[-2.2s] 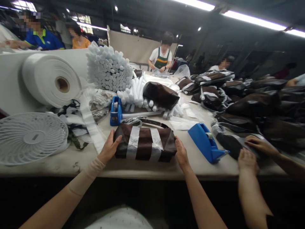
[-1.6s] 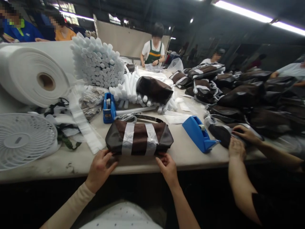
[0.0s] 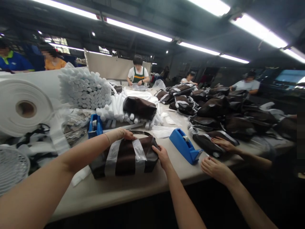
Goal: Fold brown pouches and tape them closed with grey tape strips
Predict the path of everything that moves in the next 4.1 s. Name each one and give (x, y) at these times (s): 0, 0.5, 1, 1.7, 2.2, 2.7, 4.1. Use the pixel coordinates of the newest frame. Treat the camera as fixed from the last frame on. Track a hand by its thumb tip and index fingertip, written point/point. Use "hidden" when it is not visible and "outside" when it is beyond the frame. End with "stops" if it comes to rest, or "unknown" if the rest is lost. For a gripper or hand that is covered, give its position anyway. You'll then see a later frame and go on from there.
right hand: (152, 145)/(152, 144) (153, 145)/(155, 141) (154, 148)/(157, 142) (152, 171)/(152, 158) (151, 170)/(147, 162) (152, 168)/(149, 164) (150, 137)/(150, 140)

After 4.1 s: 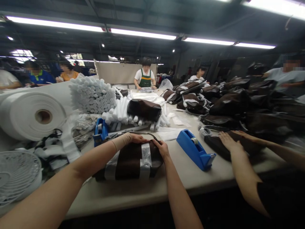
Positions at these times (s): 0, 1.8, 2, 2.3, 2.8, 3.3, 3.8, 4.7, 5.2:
brown pouch with two grey strips: (130, 160) (118, 161) (105, 165) (113, 163) (115, 158) (111, 161) (119, 159) (130, 158) (130, 158)
left hand: (150, 140)/(146, 142) (109, 164)/(102, 158) (103, 164)/(104, 164) (113, 161)/(115, 162) (117, 161)/(118, 160) (113, 169)/(115, 165) (135, 175)/(130, 150) (126, 127)/(121, 125) (95, 160)/(98, 150)
right hand: (153, 140)/(154, 143) (111, 145)/(117, 140) (111, 171)/(113, 150) (127, 174)/(121, 153) (124, 166)/(118, 149) (115, 181)/(109, 161) (160, 140)/(165, 138) (259, 137)/(239, 134) (166, 157)/(166, 149)

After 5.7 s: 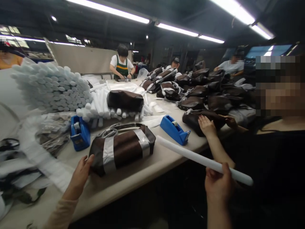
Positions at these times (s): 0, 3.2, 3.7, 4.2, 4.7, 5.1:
brown pouch with two grey strips: hidden (123, 154) (141, 116) (155, 85) stops
white foam tube: (205, 161) hidden hidden hidden hidden (156, 89)
right hand: (224, 161)/(218, 165) (168, 147)/(161, 143) unknown

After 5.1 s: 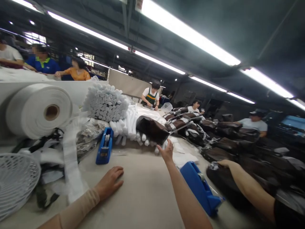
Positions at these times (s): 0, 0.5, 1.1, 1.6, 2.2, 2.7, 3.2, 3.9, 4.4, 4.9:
plain brown pouch: (152, 130) (157, 121) (133, 198) (129, 204) (128, 194) (135, 192) (140, 192) (140, 184) (141, 181) (137, 182)
left hand: (123, 180)/(125, 174) (121, 179)/(125, 173) (105, 165)/(105, 147) (117, 213)/(137, 178) (114, 203)/(137, 191) (120, 215)/(140, 207) (126, 216)/(140, 183) (130, 192)/(145, 175) (117, 188)/(125, 175) (110, 189)/(122, 181)
right hand: (157, 144)/(165, 139) (164, 119)/(166, 120) (150, 216)/(154, 194) outside/(142, 178) (157, 205)/(148, 191) (161, 208)/(149, 202) (160, 210)/(167, 175) (161, 190)/(157, 184) (161, 192)/(159, 172) (165, 193)/(155, 187)

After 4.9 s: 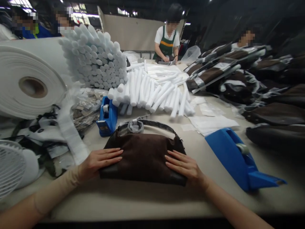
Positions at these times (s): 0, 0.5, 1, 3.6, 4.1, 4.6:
plain brown pouch: (142, 157) (145, 163) (144, 158) (63, 159) (124, 200) (129, 178)
grey tape strip: hidden hidden hidden (70, 127) (126, 171) (157, 196)
left hand: (110, 165)/(122, 158) (142, 171)/(153, 148) (152, 179)/(156, 146) unknown
right hand: (180, 172)/(166, 164) (178, 171)/(165, 162) (143, 175)/(144, 141) (50, 84)/(77, 77) unknown

